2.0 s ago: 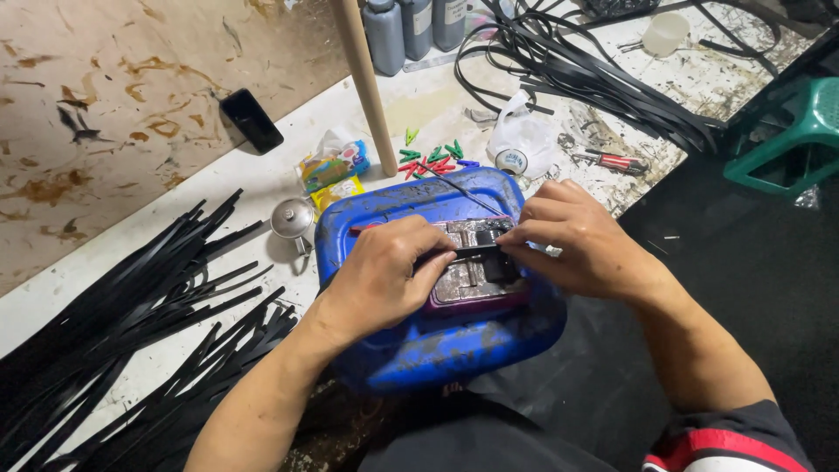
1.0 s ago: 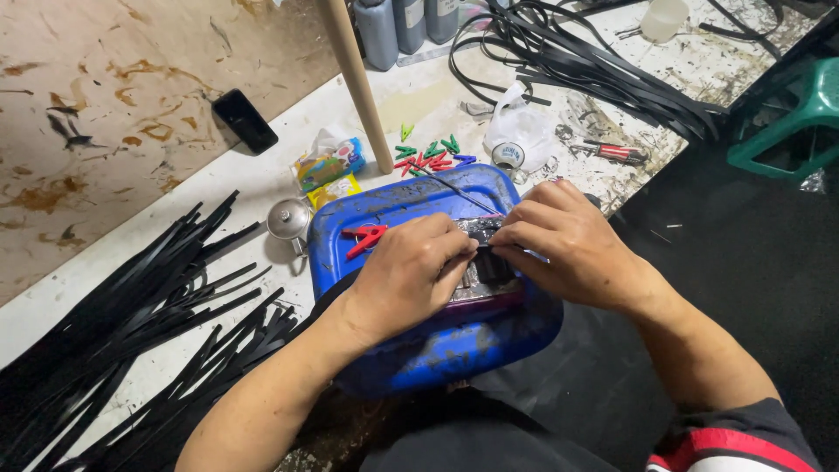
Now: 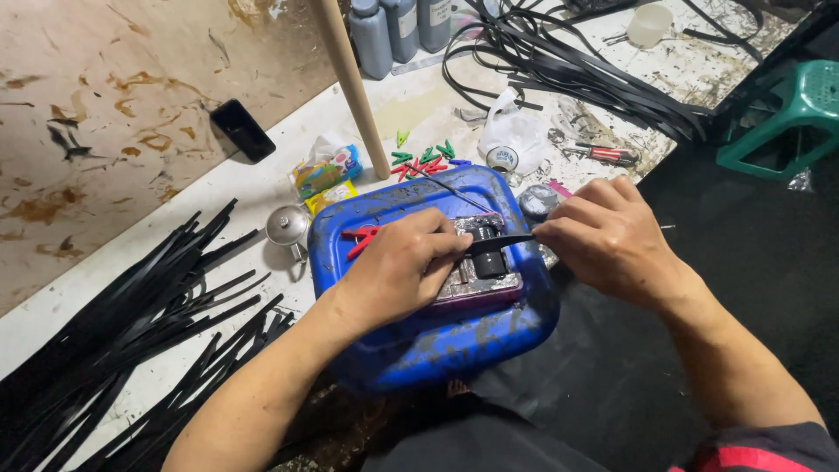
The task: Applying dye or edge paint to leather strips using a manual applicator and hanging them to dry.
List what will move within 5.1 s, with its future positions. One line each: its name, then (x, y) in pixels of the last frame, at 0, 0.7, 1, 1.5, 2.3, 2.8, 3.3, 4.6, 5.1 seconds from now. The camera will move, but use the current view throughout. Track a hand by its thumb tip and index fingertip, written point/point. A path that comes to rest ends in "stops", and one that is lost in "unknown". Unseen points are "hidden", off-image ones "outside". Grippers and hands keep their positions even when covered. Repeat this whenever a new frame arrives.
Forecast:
black leather strip: (501, 241) (446, 249) (404, 260) (400, 261) (451, 249) (489, 242) stops
left hand: (456, 252)/(466, 255) (384, 267)/(406, 262) (340, 285)/(364, 270) (335, 288)/(359, 272) (396, 273)/(409, 259) (438, 265)/(448, 255) (464, 259)/(462, 260) (464, 254)/(468, 253) (466, 255)/(468, 254)
right hand: (537, 232)/(544, 234) (493, 236)/(497, 236) (457, 245)/(457, 241) (457, 245)/(456, 244) (505, 239)/(505, 239) (540, 239)/(540, 236) (525, 239)/(519, 240) (509, 244)/(516, 244) (512, 243)/(518, 241)

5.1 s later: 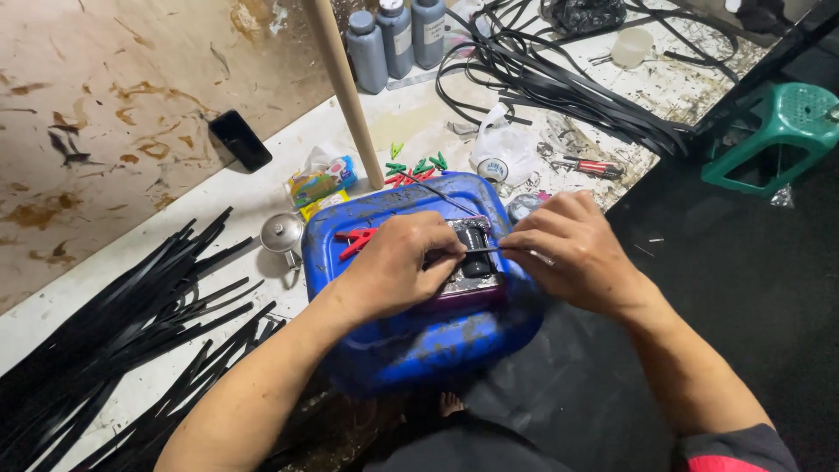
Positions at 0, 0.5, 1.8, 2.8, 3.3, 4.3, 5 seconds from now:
right hand: (501, 247)/(507, 245) (508, 251)/(515, 249) (509, 248)/(520, 249) (517, 248)/(523, 248) (530, 249)/(538, 251) (528, 251)/(535, 252) (484, 248)/(492, 251)

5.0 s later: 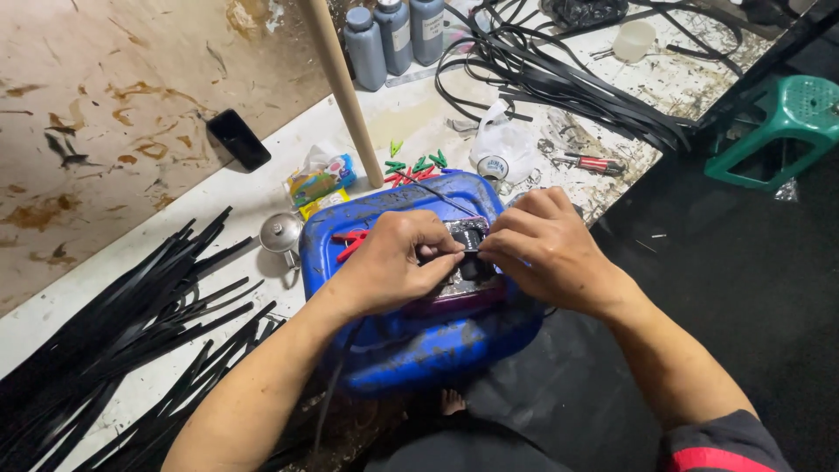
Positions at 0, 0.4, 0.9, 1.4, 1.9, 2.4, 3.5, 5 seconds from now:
black leather strip: (472, 252) (474, 251) (472, 252) (470, 251) (476, 250) (480, 251) (516, 247) (514, 337)
left hand: (454, 259)/(456, 261) (456, 258)/(459, 260) (455, 259)/(457, 260) (454, 258)/(458, 258) (457, 258)/(459, 259) (457, 259)/(459, 259) (479, 307)/(501, 245) (485, 339)/(468, 350)
right hand: (481, 248)/(489, 251) (484, 251)/(492, 248) (481, 248)/(490, 253) (476, 246)/(487, 250) (486, 248)/(495, 250) (493, 246)/(508, 251) (533, 240)/(539, 246) (528, 340)/(556, 352)

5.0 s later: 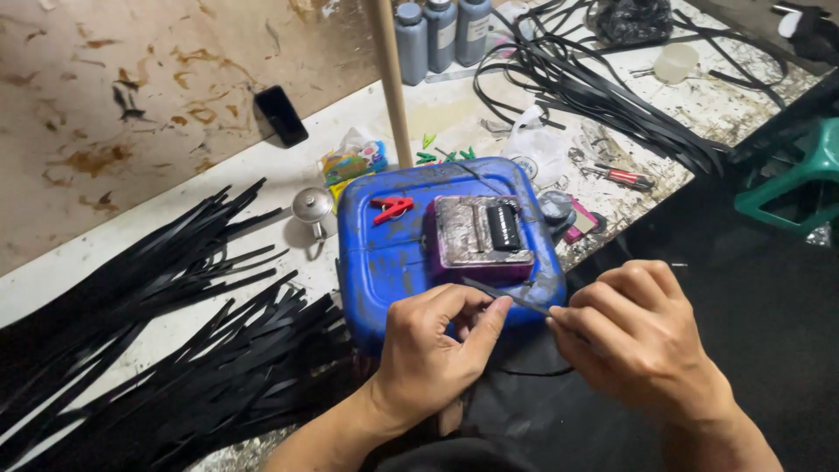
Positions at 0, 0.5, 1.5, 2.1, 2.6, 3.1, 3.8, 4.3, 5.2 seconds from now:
black leather strip: (535, 307) outside outside outside outside hidden hidden hidden hidden
left hand: (507, 304)/(490, 314) outside unknown
right hand: (547, 311)/(574, 326) outside outside outside outside unknown

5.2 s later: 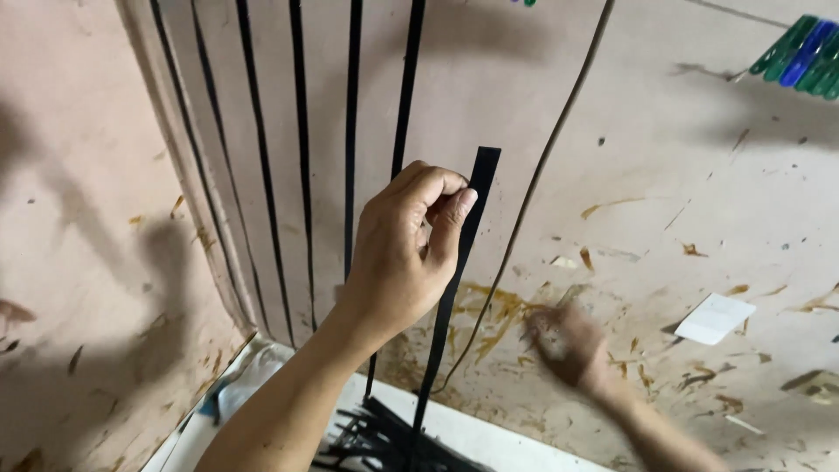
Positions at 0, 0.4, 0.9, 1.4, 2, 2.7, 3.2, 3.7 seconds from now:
black leather strip: (444, 308) (437, 241) (437, 222) (444, 210) (442, 193) (441, 194) (439, 198) (432, 203)
left hand: (468, 193)/(464, 206) (468, 106)/(464, 125) (471, 72)/(469, 87) (476, 52)/(479, 62) (475, 21)/(478, 38) (473, 17)/(478, 5) (462, 85)/(463, 59) (456, 111)/(454, 83)
right hand: (542, 317)/(551, 309) (504, 29)/outside outside outside outside outside outside outside

